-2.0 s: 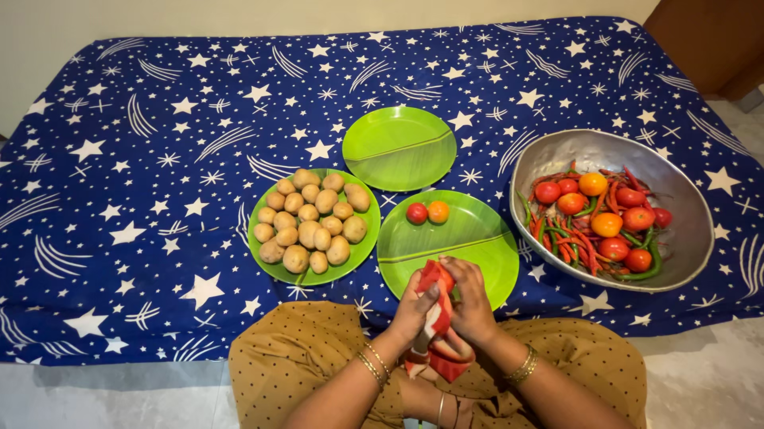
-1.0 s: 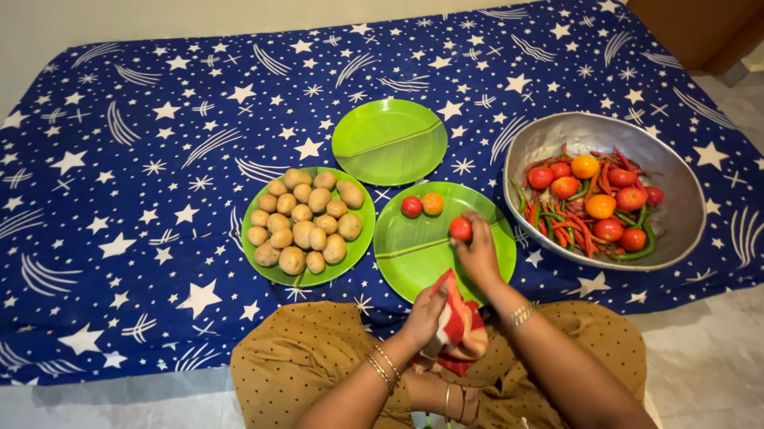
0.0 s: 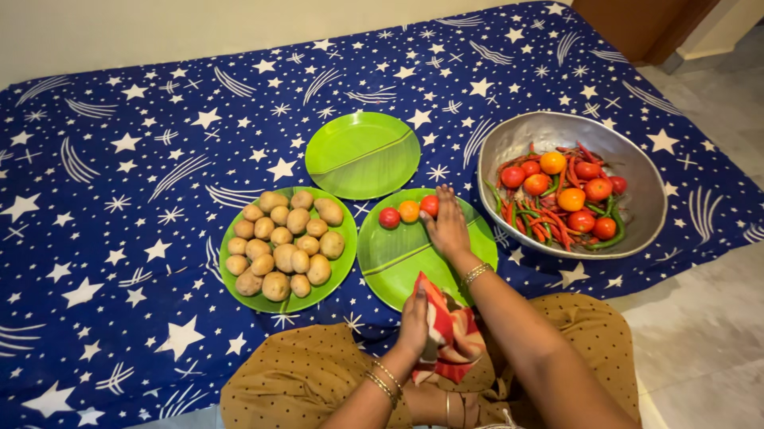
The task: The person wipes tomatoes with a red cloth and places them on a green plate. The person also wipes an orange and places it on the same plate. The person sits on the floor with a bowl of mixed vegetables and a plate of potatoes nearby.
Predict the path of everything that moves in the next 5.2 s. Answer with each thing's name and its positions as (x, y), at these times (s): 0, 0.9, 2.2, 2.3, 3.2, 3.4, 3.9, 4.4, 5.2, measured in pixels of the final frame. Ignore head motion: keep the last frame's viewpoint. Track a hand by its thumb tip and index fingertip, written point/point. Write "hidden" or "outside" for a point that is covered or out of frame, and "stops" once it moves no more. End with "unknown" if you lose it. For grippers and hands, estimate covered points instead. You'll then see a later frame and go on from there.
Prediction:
red and cream patterned cloth: (446, 334) (449, 333) (460, 335) (461, 341) (433, 351) (428, 334) (426, 337) (420, 324) (367, 305)
small red tomato: (581, 222) (581, 222) (576, 225) (575, 225) (522, 258) (505, 240) (453, 272) hidden hidden
left hand: (420, 287)/(439, 290) (422, 285)/(439, 290) (437, 295)/(439, 278) (443, 301)/(448, 292) (397, 316)/(435, 305) (382, 302)/(421, 292) (392, 297)/(411, 305) (375, 283)/(391, 291) (282, 278)/(300, 261)
right hand: (422, 213)/(441, 186) (504, 204)/(516, 187) (552, 230)/(586, 216) (551, 224)/(586, 215) (532, 215)/(525, 207) (515, 208)/(504, 206) (443, 280)/(441, 260) (425, 278)/(413, 253) (413, 281)/(405, 247)

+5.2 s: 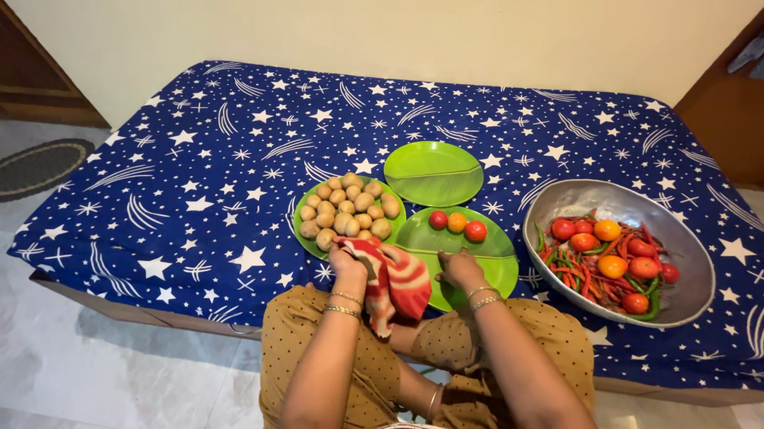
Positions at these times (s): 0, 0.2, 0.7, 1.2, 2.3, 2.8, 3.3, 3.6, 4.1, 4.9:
red and cream patterned cloth: (392, 281) (386, 280) (385, 282) (393, 280) (397, 240) (405, 259) (411, 276) (418, 268) (432, 293) (414, 284)
small red tomato: hidden hidden hidden hidden hidden hidden (454, 279) hidden hidden (462, 243)
green plate with potatoes: (349, 218) (348, 215) (345, 210) (339, 204) stops
green leaf-pattern plate: (456, 259) (455, 260) (454, 263) (441, 268) (433, 261) stops
left hand: (336, 235)/(353, 226) (323, 228)/(331, 225) (335, 241)/(356, 232) (364, 245)/(380, 239) (371, 225)/(396, 204) (377, 226)/(414, 211) (374, 228)/(404, 210) (365, 228)/(404, 214) (430, 258)/(462, 274) (428, 271)/(437, 259)
right hand: (436, 278)/(438, 250) (436, 280)/(437, 251) (434, 284)/(433, 255) (423, 294)/(418, 264) (404, 203)/(408, 200) (416, 200)/(421, 199) (443, 275)/(440, 252) (458, 277)/(446, 267) (473, 260)/(478, 267) (467, 246)/(462, 229)

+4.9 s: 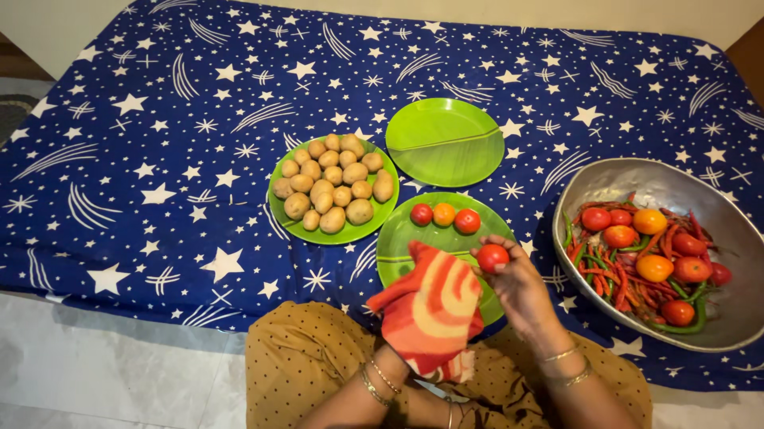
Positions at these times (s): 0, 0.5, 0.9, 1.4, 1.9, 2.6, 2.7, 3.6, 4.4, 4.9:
red and cream patterned cloth: (432, 312) (421, 311) (429, 305) (455, 326) (451, 339) (441, 344) (442, 344) (446, 344) (446, 333) (441, 347)
small red tomato: (492, 257) (442, 292) (452, 295) (466, 300) (453, 302) (448, 310) (448, 311) (451, 307) (460, 283) hidden
left hand: (449, 298)/(460, 277) (424, 286)/(441, 266) (422, 283)/(422, 262) (466, 309)/(469, 275) (462, 304)/(466, 277) (430, 279)/(449, 280) (432, 289)/(449, 281) (436, 289)/(458, 285) (443, 287)/(451, 271) (434, 286)/(459, 275)
right hand: (499, 264)/(492, 239) (434, 312)/(443, 283) (432, 324)/(442, 304) (471, 303)/(469, 280) (470, 285)/(461, 270) (434, 316)/(441, 282) (435, 313)/(440, 283) (441, 312)/(443, 279) (449, 294)/(460, 264) (435, 315)/(441, 284)

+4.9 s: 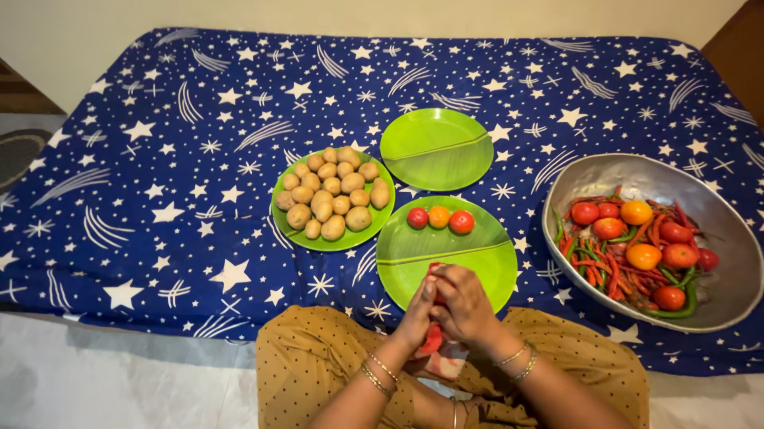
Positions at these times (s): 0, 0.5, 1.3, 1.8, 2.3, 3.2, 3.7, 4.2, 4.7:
red and cream patterned cloth: (437, 338) (434, 333) outside (450, 375) (434, 362) (437, 398) (433, 405) (441, 400) (441, 408)
small red tomato: hidden hidden outside (458, 340) hidden hidden (433, 348) (440, 357) (447, 366)
left hand: (427, 281)/(452, 272) (427, 306)/(434, 282) outside/(486, 398) (461, 365)/(458, 328) (407, 317)/(429, 309) (415, 321)/(443, 318) (413, 316)/(440, 323) (440, 351)/(451, 338) (440, 364)/(458, 361)
right hand: (429, 308)/(433, 278) (443, 319)/(438, 283) outside/(484, 383) (473, 332)/(466, 311) (421, 321)/(418, 304) (428, 339)/(425, 321) (426, 380)/(423, 331) (449, 367)/(432, 339) (445, 400)/(424, 353)

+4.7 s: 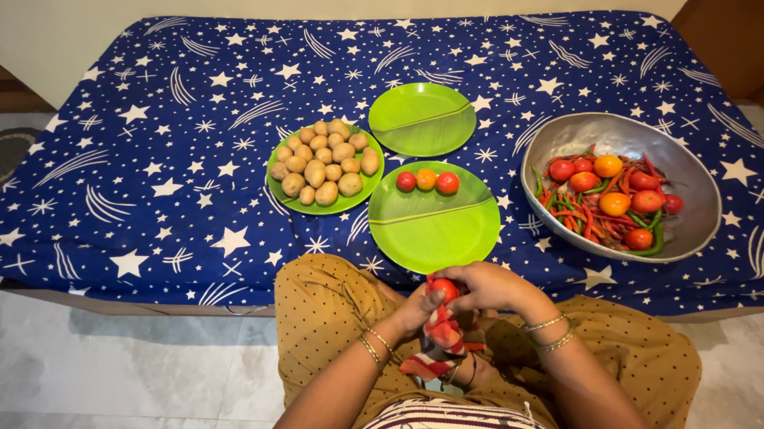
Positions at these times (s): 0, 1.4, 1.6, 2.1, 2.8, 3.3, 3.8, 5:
red and cream patterned cloth: (439, 334) (445, 316) (442, 317) (440, 324) (462, 328) (454, 317) stops
small red tomato: (443, 291) (437, 271) (435, 273) (445, 279) (479, 218) (472, 190) (477, 193) (469, 187)
left hand: (437, 292)/(454, 295) (444, 280)/(450, 267) (440, 275)/(449, 273) (422, 267)/(452, 276) (465, 287)/(473, 304) (450, 279)/(467, 296) (445, 284)/(467, 291) (448, 287)/(461, 293)
right hand: (442, 313)/(422, 275) (460, 281)/(443, 257) (458, 284)/(439, 259) (456, 292)/(438, 265) (472, 223)/(477, 200) (465, 190)/(477, 176) (473, 193)/(490, 188) (472, 196)/(480, 163)

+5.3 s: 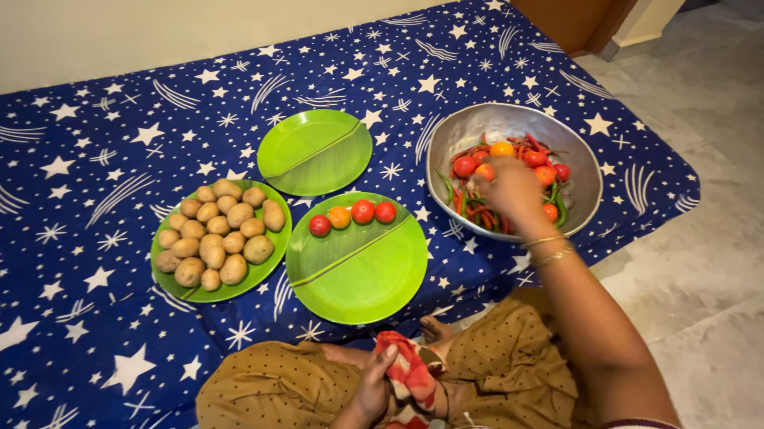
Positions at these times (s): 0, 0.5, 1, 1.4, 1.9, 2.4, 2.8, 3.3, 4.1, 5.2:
red and cream patterned cloth: (407, 375) (408, 372) (411, 373) (399, 369) (382, 381) (383, 372) (380, 370) (384, 372) (383, 388) (353, 407)
large red tomato: (544, 175) (538, 183) (531, 190) (475, 186) (360, 354) (361, 313) (363, 320) (360, 316) hidden (321, 377)
left hand: (392, 346)/(407, 342) (392, 344)/(410, 341) (396, 346)/(411, 347) (348, 329)/(376, 313) (317, 337)/(355, 312) (335, 330)/(343, 303) (343, 338)/(355, 305) (340, 353)/(344, 304) (383, 400)/(354, 332) (289, 380)/(337, 351)
right hand: (478, 181)/(488, 163) (538, 179)/(543, 156) (530, 190)/(546, 177) (477, 200)/(478, 172) (375, 369)/(358, 339) (368, 331)/(365, 297) (372, 333)/(367, 305) (370, 316)/(368, 294) (374, 352)/(386, 338) (328, 375)/(336, 354)

